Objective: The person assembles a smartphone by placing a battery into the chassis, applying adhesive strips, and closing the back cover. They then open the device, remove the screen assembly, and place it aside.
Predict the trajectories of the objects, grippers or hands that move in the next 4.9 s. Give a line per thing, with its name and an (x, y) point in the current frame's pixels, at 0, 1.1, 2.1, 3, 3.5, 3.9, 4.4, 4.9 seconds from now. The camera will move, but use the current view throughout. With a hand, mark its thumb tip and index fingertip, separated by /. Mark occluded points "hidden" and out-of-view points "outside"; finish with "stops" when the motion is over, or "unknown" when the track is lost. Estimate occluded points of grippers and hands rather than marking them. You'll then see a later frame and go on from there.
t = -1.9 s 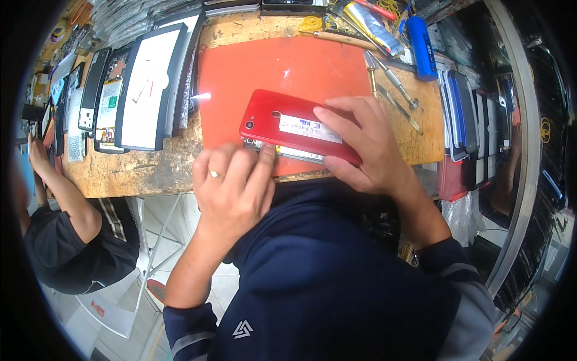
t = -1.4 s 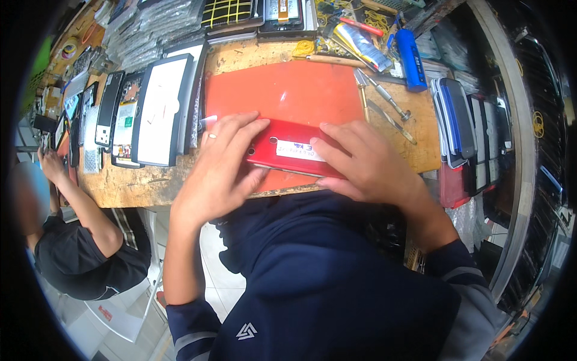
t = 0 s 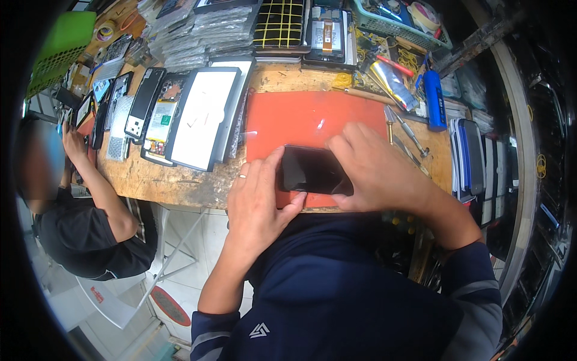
thin red side button strip: hidden hidden (207, 118) (298, 158) (295, 168) stops
left hand: (296, 196)/(280, 148) (287, 201)/(277, 161) (201, 123)/(198, 124) (286, 175)/(279, 158) (284, 177)/(281, 168) (284, 178)/(281, 171) stops
right hand: (339, 193)/(339, 153) (339, 198)/(331, 158) (340, 194)/(342, 159) (313, 162)/(310, 158) (309, 170)/(308, 168) (309, 175)/(307, 169) (308, 173)/(305, 167) (315, 170)/(304, 171)

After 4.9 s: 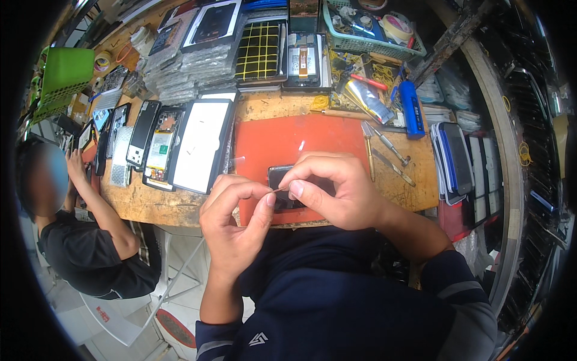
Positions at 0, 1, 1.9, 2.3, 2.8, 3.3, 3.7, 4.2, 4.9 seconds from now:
smartphone body with black screen: (287, 191) (287, 191) (305, 195) (304, 193) (311, 194) (306, 197) (305, 196) (312, 192) (314, 158)
thin red side button strip: (276, 190) (280, 185) (292, 169) (287, 168) (303, 145) (285, 169) (284, 165) (319, 145) hidden
left hand: (270, 197)/(264, 193) (268, 193)/(265, 189) (285, 217)/(280, 180) (281, 214)/(275, 177) (278, 220)/(268, 183) (278, 217)/(264, 179) (255, 172)/(255, 162) (279, 218)/(271, 175) (267, 154)/(265, 150)
right hand: (293, 187)/(284, 189) (294, 182)/(289, 177) (305, 172)/(306, 168) (299, 169)/(301, 165) (307, 150)/(312, 148) (290, 169)/(298, 168) (294, 163)/(296, 159) (327, 147)/(330, 149) (311, 198)/(308, 192)

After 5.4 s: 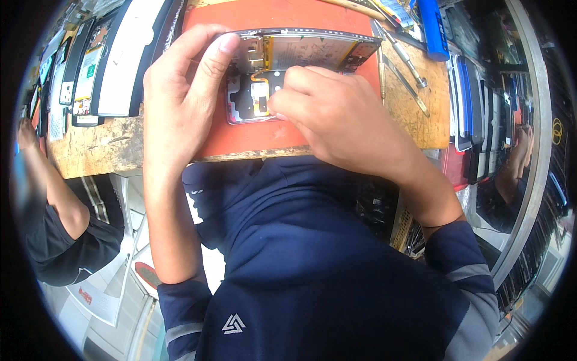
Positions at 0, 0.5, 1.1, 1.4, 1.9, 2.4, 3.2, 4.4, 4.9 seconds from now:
smartphone body with black screen: (302, 51) (302, 51) (303, 51) (303, 52) (302, 55) (300, 54) (299, 56) (291, 64) (288, 66)
left hand: (234, 41)/(230, 39) (235, 42)/(231, 42) (235, 44)/(231, 40) (235, 42)/(231, 40) (234, 50)/(232, 47) (237, 53)/(234, 49) (235, 58)/(234, 57) (239, 145)/(248, 136) (238, 159)/(256, 141)
right hand: (295, 114)/(283, 109) (286, 122)/(281, 112) (286, 124)/(278, 111) (281, 127)/(272, 113) (278, 132)/(269, 112) (281, 133)/(271, 115) (282, 132)/(274, 118) (328, 75)/(325, 55) (326, 77)/(327, 56)

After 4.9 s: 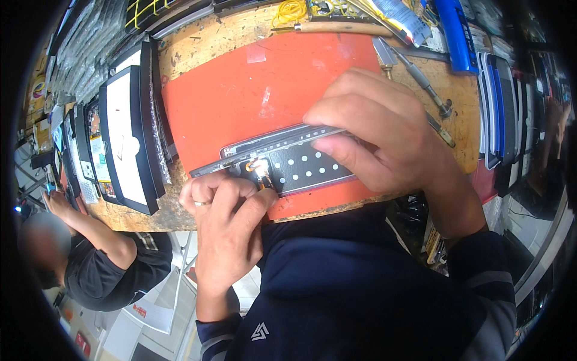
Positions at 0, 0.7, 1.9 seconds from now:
smartphone body with black screen: (275, 146) (284, 161) (317, 181)
left hand: (257, 213)/(269, 200) (104, 156)/(101, 149) (274, 150)/(284, 147)
right hand: (323, 139)/(318, 121) (334, 167)/(329, 144) (311, 162)/(318, 155)

